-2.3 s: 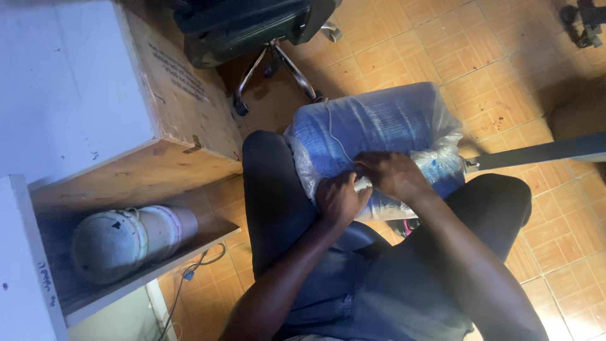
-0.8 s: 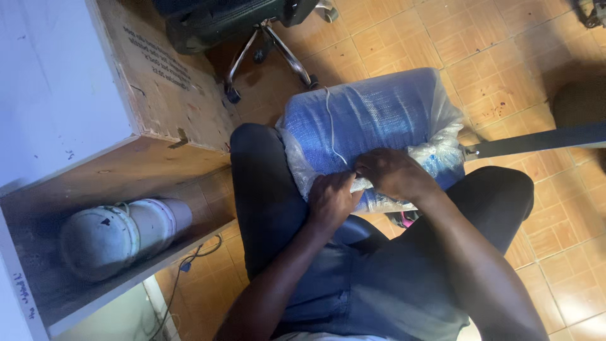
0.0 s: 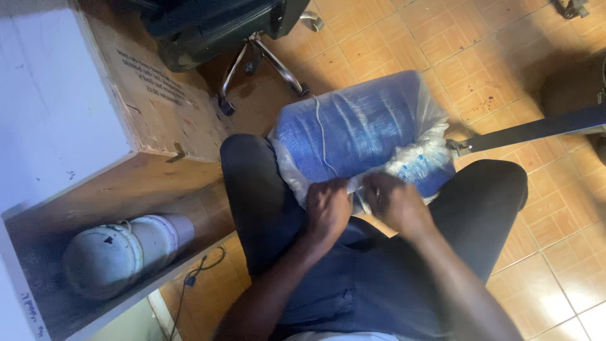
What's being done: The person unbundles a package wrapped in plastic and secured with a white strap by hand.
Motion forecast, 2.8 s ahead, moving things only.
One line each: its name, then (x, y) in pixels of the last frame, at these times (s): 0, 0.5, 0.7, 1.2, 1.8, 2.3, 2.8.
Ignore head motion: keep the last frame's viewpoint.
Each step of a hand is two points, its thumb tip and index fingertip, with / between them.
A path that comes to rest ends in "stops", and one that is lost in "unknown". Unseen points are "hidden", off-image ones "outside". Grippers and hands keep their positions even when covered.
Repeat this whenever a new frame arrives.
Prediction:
right hand: (365, 190)/(364, 189) (355, 203)/(358, 196) (357, 202)/(360, 197) (363, 198)/(365, 197) (354, 203)/(354, 200) (347, 201)/(352, 205) (351, 198)/(352, 199)

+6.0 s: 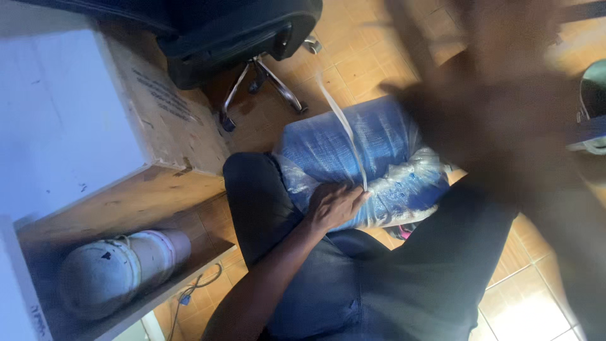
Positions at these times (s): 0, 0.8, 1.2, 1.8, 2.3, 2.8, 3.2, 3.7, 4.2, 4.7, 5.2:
blue package wrapped in clear plastic: (364, 161) (360, 154) (360, 153) (360, 153) (368, 160) (367, 148) (366, 147) (367, 149) stops
white strap: hidden (336, 146) (323, 145) (332, 135) (338, 137) (336, 134) (334, 129) (313, 142) (303, 153) stops
left hand: (368, 194)/(357, 197) (362, 193)/(353, 187) (350, 192)/(341, 175) (351, 202)/(333, 180) (352, 202)/(335, 203) (354, 205)/(334, 188) (344, 205)/(334, 197) (344, 204)/(335, 198) (340, 202)/(332, 197) (339, 206)/(328, 190) (340, 204)/(330, 204)

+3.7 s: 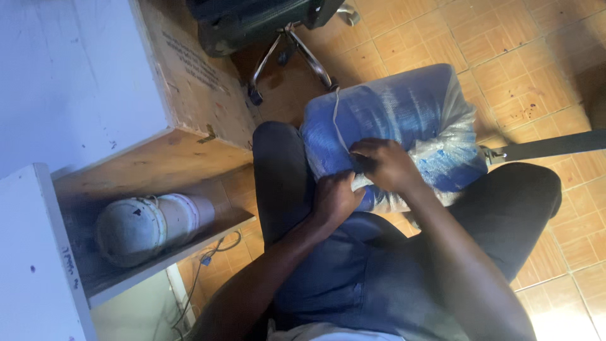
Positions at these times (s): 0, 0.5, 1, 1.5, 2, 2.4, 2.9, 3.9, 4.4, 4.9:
blue package wrapped in clear plastic: (393, 135) (388, 140) (389, 141) (388, 137) (391, 139) (394, 139) (398, 137) (393, 133) (387, 133) (381, 134)
white strap: (336, 123) (325, 134) (323, 139) (322, 134) (329, 135) stops
left hand: (362, 191)/(353, 184) (357, 188)/(349, 182) (356, 192)/(346, 175) (358, 191)/(346, 189) (353, 197)/(346, 190) (347, 199)/(338, 192) (353, 199)/(342, 194) (352, 197)/(343, 190) (353, 197)/(343, 194) (351, 197)/(350, 189)
right hand: (359, 159)/(348, 155) (353, 166)/(351, 163) (349, 168)/(353, 169) (347, 173)/(352, 173) (348, 172)/(350, 170) (358, 203)/(360, 201) (365, 195)/(370, 201) (356, 196)/(353, 198) (359, 200)/(358, 202) (361, 198)/(358, 201)

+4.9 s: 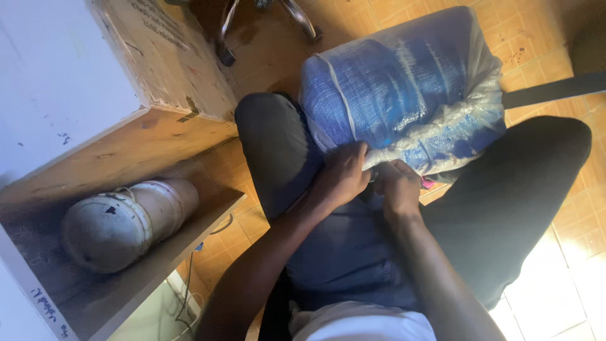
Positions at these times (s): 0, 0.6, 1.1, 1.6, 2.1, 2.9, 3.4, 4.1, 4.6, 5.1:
blue package wrapped in clear plastic: (401, 93) (406, 92) (407, 92) (407, 97) (406, 94) (410, 96) (418, 99) (415, 105) (404, 102) (411, 89)
white strap: (343, 98) (343, 98) (343, 98) (343, 98) (343, 98) (343, 98) (343, 98) (335, 99) (349, 100) (491, 176)
left hand: (370, 169)/(367, 160) (370, 164)/(360, 160) (369, 165)/(363, 160) (367, 167)/(359, 163) (367, 168)/(358, 165) (367, 168)/(365, 148) (365, 169)/(363, 147) (368, 164)/(360, 150) (370, 146)/(366, 137) (380, 126)/(373, 120)
right hand: (380, 168)/(377, 172) (374, 171)/(375, 170) (386, 168)/(382, 167) (374, 170)/(378, 169) (375, 169)/(373, 173) (374, 168)/(372, 174) (379, 170)/(373, 173) (386, 183)/(387, 183) (437, 189)/(451, 193) outside

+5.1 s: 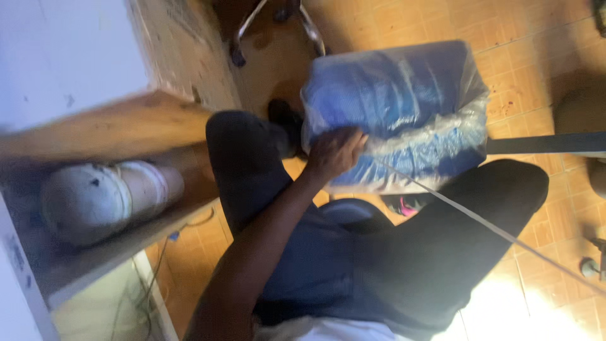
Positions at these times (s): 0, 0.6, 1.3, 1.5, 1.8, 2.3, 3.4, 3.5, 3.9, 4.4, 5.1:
blue package wrapped in clear plastic: (395, 116) (390, 119) (386, 121) (386, 124) (383, 119) (390, 116) (393, 119) (394, 119) (394, 123) (397, 126) (391, 118)
white strap: (454, 205) (450, 225) (459, 219) (487, 216) (502, 225) (512, 225) (521, 227) (522, 227) (521, 230) (347, 148) (360, 82)
left hand: (363, 145)/(358, 138) (358, 144)/(356, 138) (354, 142)/(345, 150) (353, 140)/(347, 142) (349, 148)/(328, 133) (352, 159)/(336, 144) (349, 173)/(332, 156) (350, 171)/(333, 159) (340, 170)/(331, 164) (342, 169)/(336, 164) (334, 168)/(334, 162)
right hand: (548, 273)/(555, 239) (372, 173)/(373, 173) (377, 192)/(384, 201) (366, 152)/(364, 157) (354, 135)/(368, 135) (355, 136)/(374, 138) (353, 143)/(371, 144) (354, 143)/(372, 143) (353, 145)/(370, 145) (349, 150)/(354, 150) (288, 128)/(289, 120)

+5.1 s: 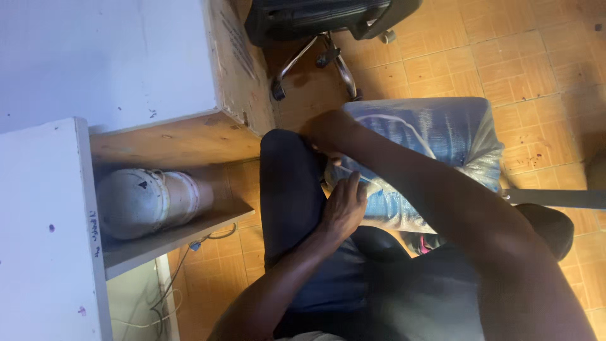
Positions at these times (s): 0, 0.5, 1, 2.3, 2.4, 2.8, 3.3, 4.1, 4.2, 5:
white strap: (390, 119) (337, 162) (393, 120) stops
left hand: (360, 193)/(360, 188) (363, 195)/(359, 193) (364, 200)/(361, 185) (362, 200)/(389, 172) (360, 200)/(388, 173) (357, 197)/(386, 174) (352, 198)/(377, 177) (353, 199)/(377, 170) (353, 198)/(373, 168) (360, 193)/(378, 180)
right hand: (321, 153)/(323, 146) (312, 144)/(311, 140) (380, 193)/(382, 193) (367, 208)/(367, 205) (366, 208)/(367, 205) (365, 202)/(366, 205) (366, 197)/(369, 205) (370, 201)/(370, 208) (369, 201)/(368, 208) (370, 211)/(367, 209)

